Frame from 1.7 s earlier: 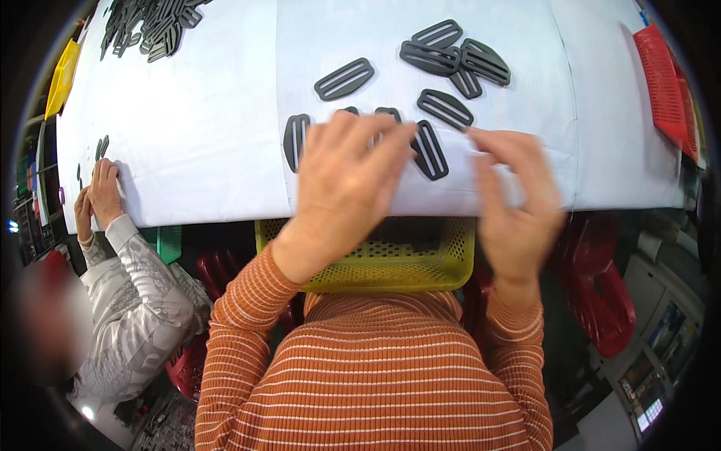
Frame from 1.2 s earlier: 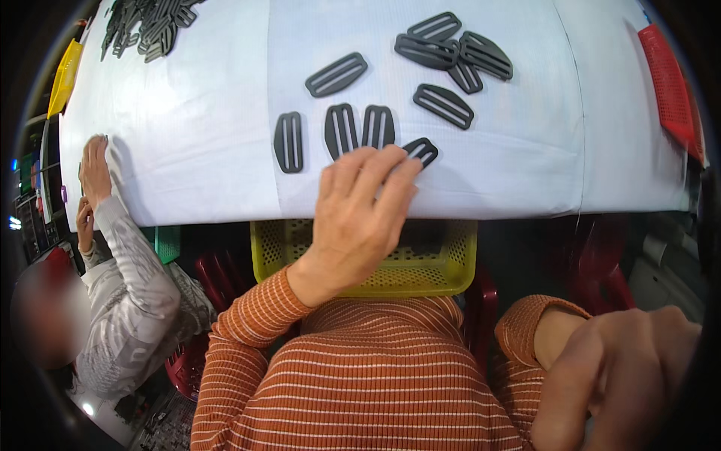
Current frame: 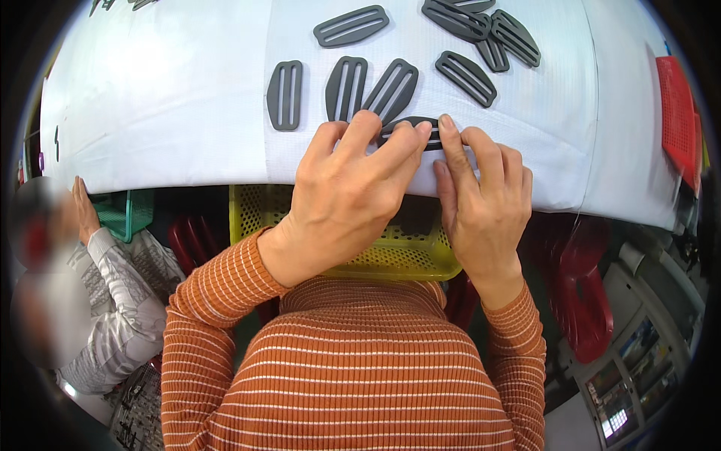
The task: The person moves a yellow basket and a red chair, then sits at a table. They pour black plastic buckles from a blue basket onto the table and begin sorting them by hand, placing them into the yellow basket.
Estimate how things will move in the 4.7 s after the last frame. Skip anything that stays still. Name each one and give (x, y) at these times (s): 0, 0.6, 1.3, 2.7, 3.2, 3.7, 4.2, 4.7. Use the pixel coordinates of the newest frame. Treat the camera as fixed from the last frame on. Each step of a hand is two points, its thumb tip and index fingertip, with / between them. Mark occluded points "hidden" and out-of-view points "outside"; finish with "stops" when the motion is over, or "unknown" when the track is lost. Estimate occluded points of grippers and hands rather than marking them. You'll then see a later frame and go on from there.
black plastic buckle: (285, 96) (285, 96) (285, 96) (276, 122) (250, 113) (250, 113) (248, 103) (247, 95)
black plastic buckle: (390, 92) (390, 92) (390, 92) (390, 92) (390, 92) (371, 122) (349, 94) (349, 76)
black plastic buckle: (410, 133) (388, 182) (353, 218) (354, 180) (354, 180) (354, 180) (354, 180) (331, 140)
black plastic buckle: (350, 26) (350, 26) (350, 26) (339, 56) (310, 61) (310, 61) (310, 61) (302, 49)
left hand: (387, 163)/(423, 127) (370, 193)/(401, 165) (350, 233)/(369, 200) (237, 138)/(227, 122) (199, 127)/(198, 104) (210, 123)/(210, 97) (288, 101)/(287, 62) (355, 120)/(379, 78)
right hand: (440, 168)/(446, 126) (428, 181)/(475, 136) (397, 169)/(472, 113) (355, 68)/(343, 50) (391, 61)/(378, 41) (367, 141)/(352, 110) (353, 111)/(352, 79) (385, 120)/(386, 101)

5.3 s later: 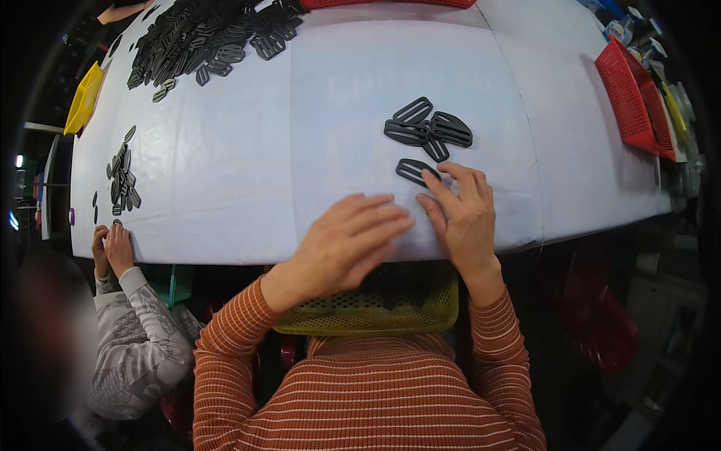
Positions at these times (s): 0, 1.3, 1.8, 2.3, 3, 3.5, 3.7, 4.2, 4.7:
black plastic buckle: (418, 173) (387, 212) (387, 212) (387, 212) (387, 212) (387, 212) (387, 212) (381, 211) hidden
black plastic buckle: (413, 110) (357, 132) (328, 143) (333, 148) (333, 148) (333, 148) (333, 148) (333, 148) (315, 199)
black plastic buckle: (452, 126) (452, 126) (406, 152) (412, 154) (412, 154) (412, 154) (412, 154) (412, 154) (360, 195)
black plastic buckle: (451, 136) (448, 137) (447, 131) (447, 131) (440, 134) (425, 133) (425, 133) (425, 133) (355, 152)
left hand: (386, 250)/(410, 223) (351, 148)/(360, 129) (309, 169)/(317, 146) (294, 166)/(300, 138) (293, 167)/(301, 139) (299, 167)/(304, 141) (328, 191)/(333, 163) (361, 220)/(366, 196) (235, 152)/(231, 130)
right hand: (423, 198)/(426, 178) (463, 143)/(464, 127) (430, 159)/(426, 141) (469, 155)/(471, 128) (461, 155)/(461, 135) (424, 194)/(440, 130) (409, 185)/(414, 126) (406, 184)/(409, 132) (360, 264)/(328, 216)

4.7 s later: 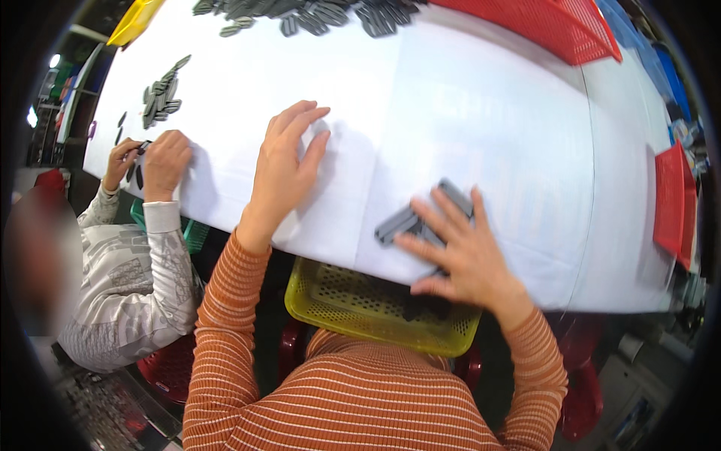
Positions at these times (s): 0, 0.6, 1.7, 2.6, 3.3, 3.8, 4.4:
yellow plastic basket: (383, 308) (383, 308) (383, 308) (383, 308) (377, 291) (375, 307) (370, 341)
left hand: (321, 136)/(324, 110) (393, 32)/(383, 12) (455, 223)/(469, 203) (400, 271)/(426, 269) (310, 273)/(301, 239) (301, 296)/(292, 261) (384, 234)/(402, 214)
right hand: (410, 292)/(397, 240) (396, 332)/(406, 304) (443, 272)/(455, 257) (466, 323)/(477, 321) (445, 302)/(452, 295) (441, 324)/(448, 317) (490, 278)/(501, 264)

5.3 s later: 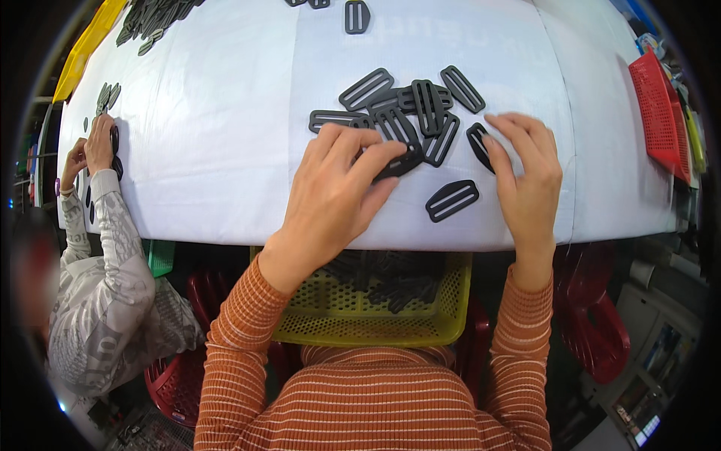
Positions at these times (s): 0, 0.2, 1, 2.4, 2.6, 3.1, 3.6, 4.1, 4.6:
black plastic buckle: (339, 122) (339, 122) (339, 122) (354, 140) (355, 137) (356, 144) (355, 157) (354, 172) (350, 168)
black plastic buckle: (368, 145) (368, 145) (375, 162) (358, 210) stops
black plastic buckle: (395, 162) (387, 192) (397, 222) stops
black plastic buckle: (462, 89) (461, 86) (505, 128) stops
left hand: (384, 181)/(399, 150) (378, 213)/(389, 180) (365, 209)/(380, 178) (323, 154)/(319, 125) (328, 155)/(324, 123) (323, 157)/(312, 133) (336, 161)/(343, 128) (321, 168)/(330, 144) (319, 166)/(330, 142)
right hand: (488, 141)/(492, 121) (472, 108)/(476, 87) (520, 163)/(522, 147) (379, 171)/(366, 142) (362, 163)/(348, 136) outside unknown

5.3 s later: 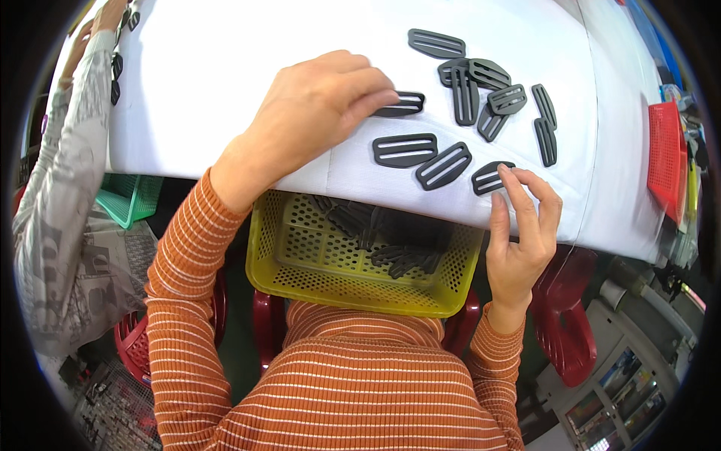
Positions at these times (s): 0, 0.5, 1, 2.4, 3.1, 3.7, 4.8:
black plastic buckle: (436, 44) (436, 44) (436, 44) (390, 20) (391, 7) hidden hidden
black plastic buckle: (394, 104) (381, 100) (380, 100) (380, 100) (380, 100) hidden hidden
black plastic buckle: (465, 95) (465, 95) (437, 112) (429, 123) (429, 123) hidden hidden
black plastic buckle: (493, 177) (460, 191) (451, 198) (451, 198) (451, 198) hidden hidden
black plastic buckle: (507, 99) (507, 99) (507, 99) (507, 99) (507, 99) (520, 103) (445, 115)
black plastic buckle: (454, 73) (454, 73) (454, 73) (454, 73) (419, 52) hidden hidden
black plastic buckle: (489, 73) (489, 73) (489, 73) (489, 73) (489, 73) (472, 164) (449, 200)
left hand: (374, 107)/(386, 88) (347, 130)/(364, 102) (385, 81)/(407, 54) (342, 18)/(357, 6) (432, 92)/(447, 52) (458, 221)/(478, 206) (442, 145)/(455, 81)
right hand: (496, 196)/(501, 169) (465, 207)/(473, 185) (433, 141)/(444, 112) (429, 18)/(410, 4) (490, 168)/(489, 136) (530, 143)/(536, 118) unknown

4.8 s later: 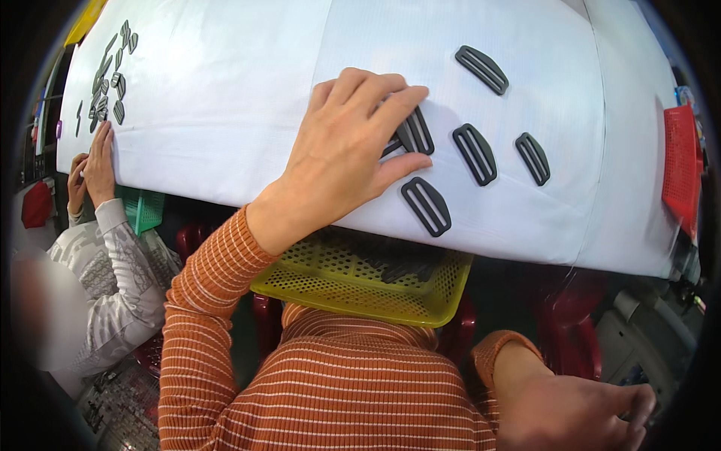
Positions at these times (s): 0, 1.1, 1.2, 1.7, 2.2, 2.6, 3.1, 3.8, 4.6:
black plastic buckle: (415, 127) (425, 124) (428, 127) (428, 137) (411, 95) (404, 121) stops
black plastic buckle: (532, 158) (532, 158) (532, 158) (532, 158) (532, 158) hidden hidden (533, 182) (524, 166)
black plastic buckle: (482, 69) (482, 69) (482, 69) (482, 69) (482, 69) (490, 84) (480, 93) (489, 91) (489, 91)
left hand: (415, 159)/(424, 90) (413, 153)/(432, 77) (413, 154)/(435, 81) (413, 166)/(435, 93) (413, 86)/(404, 73) (311, 91)/(318, 76) (303, 98)/(318, 85) (306, 92)/(320, 78) (314, 85)/(329, 74)

